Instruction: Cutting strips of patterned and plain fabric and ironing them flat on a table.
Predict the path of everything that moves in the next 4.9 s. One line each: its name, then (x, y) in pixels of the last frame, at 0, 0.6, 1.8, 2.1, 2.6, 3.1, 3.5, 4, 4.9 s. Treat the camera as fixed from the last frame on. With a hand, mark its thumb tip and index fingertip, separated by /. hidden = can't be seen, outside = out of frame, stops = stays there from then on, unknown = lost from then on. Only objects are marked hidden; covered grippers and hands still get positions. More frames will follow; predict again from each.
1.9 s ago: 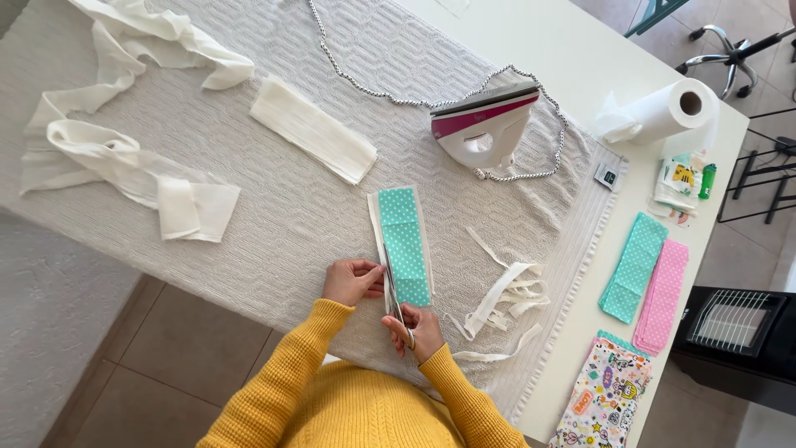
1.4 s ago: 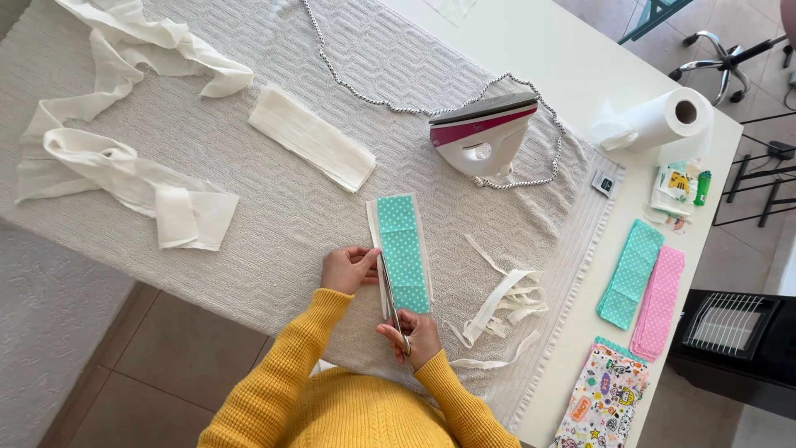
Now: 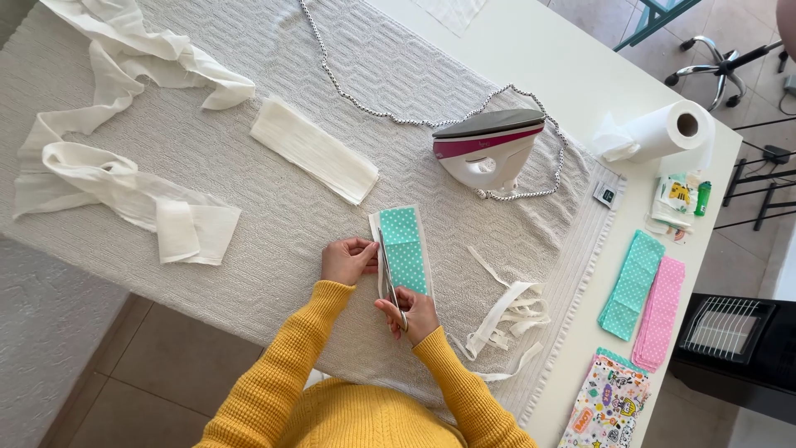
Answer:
metal scissors: (391, 286) (389, 268) (549, 349) (516, 358) (404, 256) (407, 255) (357, 222) (442, 271) (411, 322)
teal polka-dot fabric strip: (404, 259) (404, 257) (399, 261) (390, 268) (368, 266) (348, 273) (366, 281) (363, 282) (370, 285)
white rectangular fabric piece: (423, 258) (424, 256) (419, 260) (408, 267) (383, 253) (356, 253) (351, 271) (345, 271) (350, 278)
thin white fabric trimming: (378, 255) (378, 253) (513, 301) hidden hidden hidden hidden hidden hidden
left hand: (376, 245)/(378, 247) (376, 244)/(378, 244) (514, 301)/(513, 298) (396, 227)/(389, 189) (359, 231)/(362, 221) (319, 261)/(320, 232) (348, 318)/(345, 303) (323, 318)/(330, 315) (346, 336)/(358, 336)
right hand: (376, 303)/(387, 313) (373, 279)/(387, 295) (528, 358)/(520, 362) (492, 364)/(491, 367) (374, 269)/(410, 253) (397, 285)/(414, 272) (384, 224)/(382, 217) (426, 280)/(434, 279) (385, 334)/(398, 334)

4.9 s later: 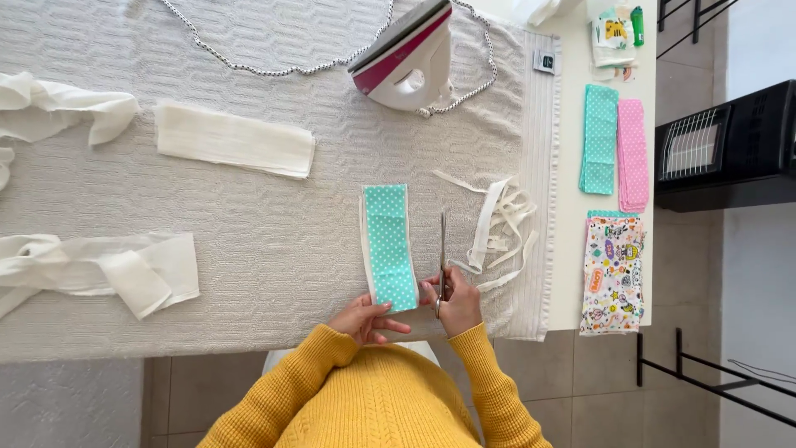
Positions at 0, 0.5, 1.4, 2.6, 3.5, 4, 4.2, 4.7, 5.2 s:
metal scissors: (443, 264) (427, 288) (417, 323) (378, 345) (378, 336) (377, 316) (377, 316) (377, 295) (376, 295)
white rectangular fabric piece: (367, 248) (358, 257) (346, 253) stops
left hand: (388, 302)/(398, 297) (358, 329)/(366, 310) (358, 316)/(354, 303) (369, 301)/(369, 305) (367, 305)/(367, 308) (365, 306)/(364, 308) stops
right hand: (424, 285)/(436, 279) (402, 310)/(418, 306) (396, 341)/(412, 341) (365, 374)/(374, 375) (362, 355)/(372, 362) (363, 337)/(373, 344) (362, 338)/(375, 345) (366, 318)/(370, 325) (360, 319)/(373, 328)

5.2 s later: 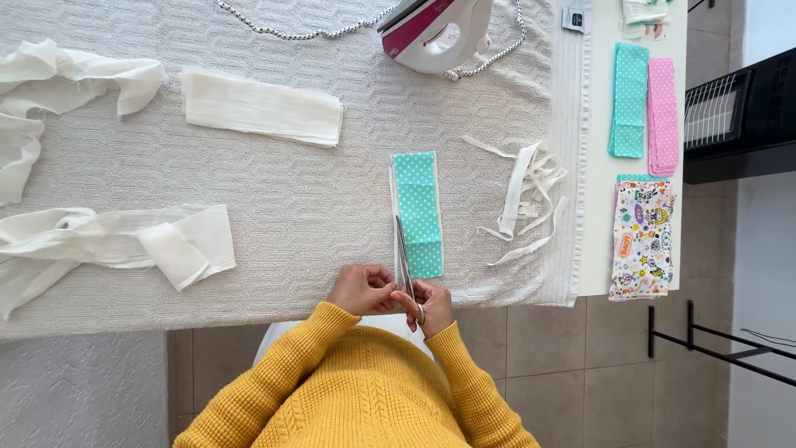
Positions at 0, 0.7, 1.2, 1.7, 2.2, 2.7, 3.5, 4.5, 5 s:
metal scissors: (407, 270) (407, 246) (404, 229) (402, 222) (400, 213) (582, 221) (455, 149) (465, 155) (465, 155)
teal polka-dot fabric strip: (419, 214) (419, 214) (419, 214) (419, 214) (419, 214) (419, 214) (414, 223) (260, 101) (260, 101)
white rectangular fabric piece: (397, 207) (397, 207) (397, 207) (397, 207) (397, 207) (397, 207) (452, 211) (262, 130) (262, 130)
long white fabric strip: (68, 233) (68, 233) (68, 233) (68, 233) (68, 233) (68, 233) (68, 233) (41, 247) (97, 240)
thin white fabric trimming: (397, 249) (396, 242) (395, 236) (392, 231) (392, 226) (492, 236) hidden hidden hidden
left hand: (394, 284)/(392, 286) (392, 285)/(392, 288) (392, 284)/(392, 287) (391, 287)/(391, 287) (393, 289)/(391, 292) (529, 274)/(523, 271) (413, 179)/(407, 170) (98, 170)/(92, 161) (215, 218)/(208, 191)
right hand: (392, 294)/(404, 303) (391, 268)/(398, 276) (392, 250)/(398, 259) (387, 243)/(397, 252) (387, 234)/(397, 246) (552, 246)/(555, 245) (446, 192)/(459, 158) (174, 270)/(186, 227) (311, 239)/(313, 214)

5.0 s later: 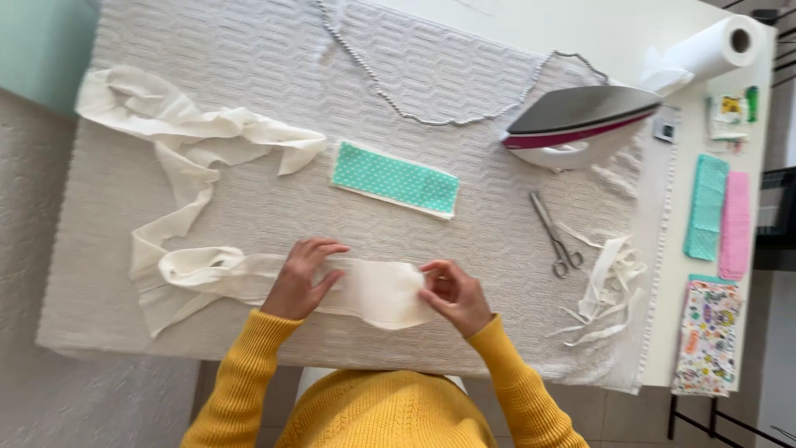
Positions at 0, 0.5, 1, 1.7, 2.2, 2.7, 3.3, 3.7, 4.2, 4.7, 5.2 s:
white and magenta iron: (580, 127) (580, 127) (580, 127) (580, 127) (580, 114) (515, 225) (436, 295) (390, 291) (351, 274) (327, 276) (329, 296)
long white fabric strip: (236, 274) (339, 291) (358, 290) (309, 297) (316, 286) (312, 265) (291, 259) (282, 267) (281, 262) (244, 246) (249, 245)
pile of white fabric scraps: (611, 284) (611, 284) (642, 276) (625, 287) stops
left hand: (342, 268)/(340, 244) (419, 286)/(418, 269) (372, 300)/(352, 287) (279, 301)/(270, 294) (259, 292)/(238, 290) (275, 278)/(254, 275) (249, 264)/(244, 266) (242, 271)/(238, 259) (245, 266)/(243, 258) (207, 247)/(201, 240) (207, 250)/(183, 241)
right hand: (420, 296)/(422, 272) (546, 296)/(557, 273) (612, 314)/(610, 297) (503, 277)/(511, 267) (568, 153)/(592, 130) (521, 213)/(525, 203) (440, 298)/(458, 282) (390, 298)/(409, 280) (352, 278)/(373, 262) (328, 277)/(353, 263) (330, 305)/(354, 284)

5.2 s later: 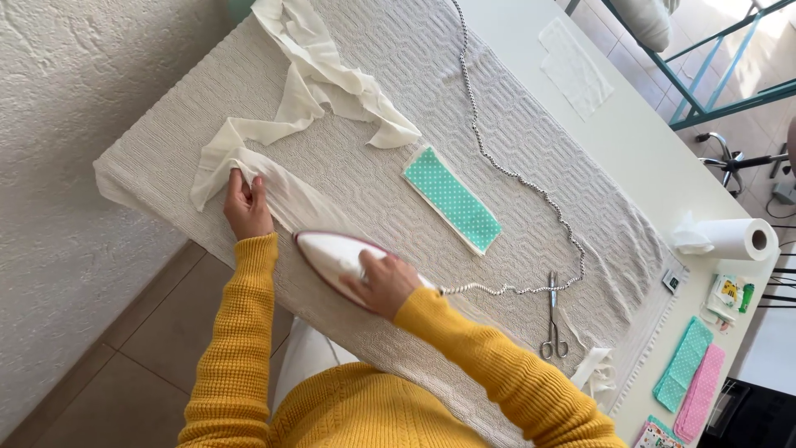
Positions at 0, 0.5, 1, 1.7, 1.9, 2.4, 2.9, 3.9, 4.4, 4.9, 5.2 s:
teal polka-dot fabric strip: (453, 199) (453, 199) (453, 199) (453, 199) (453, 199) (451, 199) (445, 201) (474, 354) (485, 362) stops
white and magenta iron: (352, 266) (392, 298) (457, 309) (586, 212) (608, 199) (595, 211) (583, 215) stops
long white fabric strip: (286, 197) (286, 199) (288, 206) (272, 225) stops
left hand: (258, 177)/(242, 159) (256, 176)/(237, 157) (254, 176)/(242, 157) (409, 241)/(409, 235) (469, 241)/(472, 233) (470, 243)/(478, 234) (460, 234)/(473, 231) (446, 339)/(446, 336) (454, 336)/(450, 326) stops
right hand: (342, 278)/(367, 274) (383, 310)/(406, 301) (455, 327)/(463, 309) (588, 236)/(601, 217) (603, 216)/(615, 207) (590, 226)/(594, 221) (525, 272)/(526, 267) (512, 379)/(508, 375) (524, 383)/(524, 385) (529, 385)/(527, 386) (546, 379)/(544, 384)

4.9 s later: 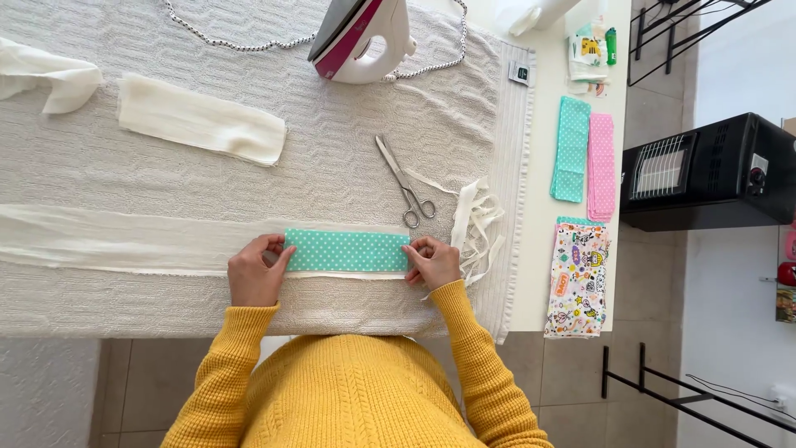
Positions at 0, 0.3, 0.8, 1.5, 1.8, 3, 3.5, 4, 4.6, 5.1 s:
metal scissors: (404, 184) (404, 184) (395, 181) (306, 331) (299, 341) (289, 301) (286, 305) (285, 278) (283, 271) (281, 271)
left hand: (292, 249)/(283, 239) (294, 252)/(283, 239) (350, 283)/(343, 240) (248, 294)/(256, 285) (259, 297)/(270, 273) (253, 302)/(262, 274) stops
right hand: (405, 249)/(408, 250) (415, 235)/(421, 239) (397, 199)/(415, 186) (307, 366)/(302, 332) (281, 368)/(292, 370) (269, 323)/(278, 331) (263, 327)/(276, 338) (264, 300)/(276, 312) (262, 297)/(275, 307) (257, 295)/(274, 308)

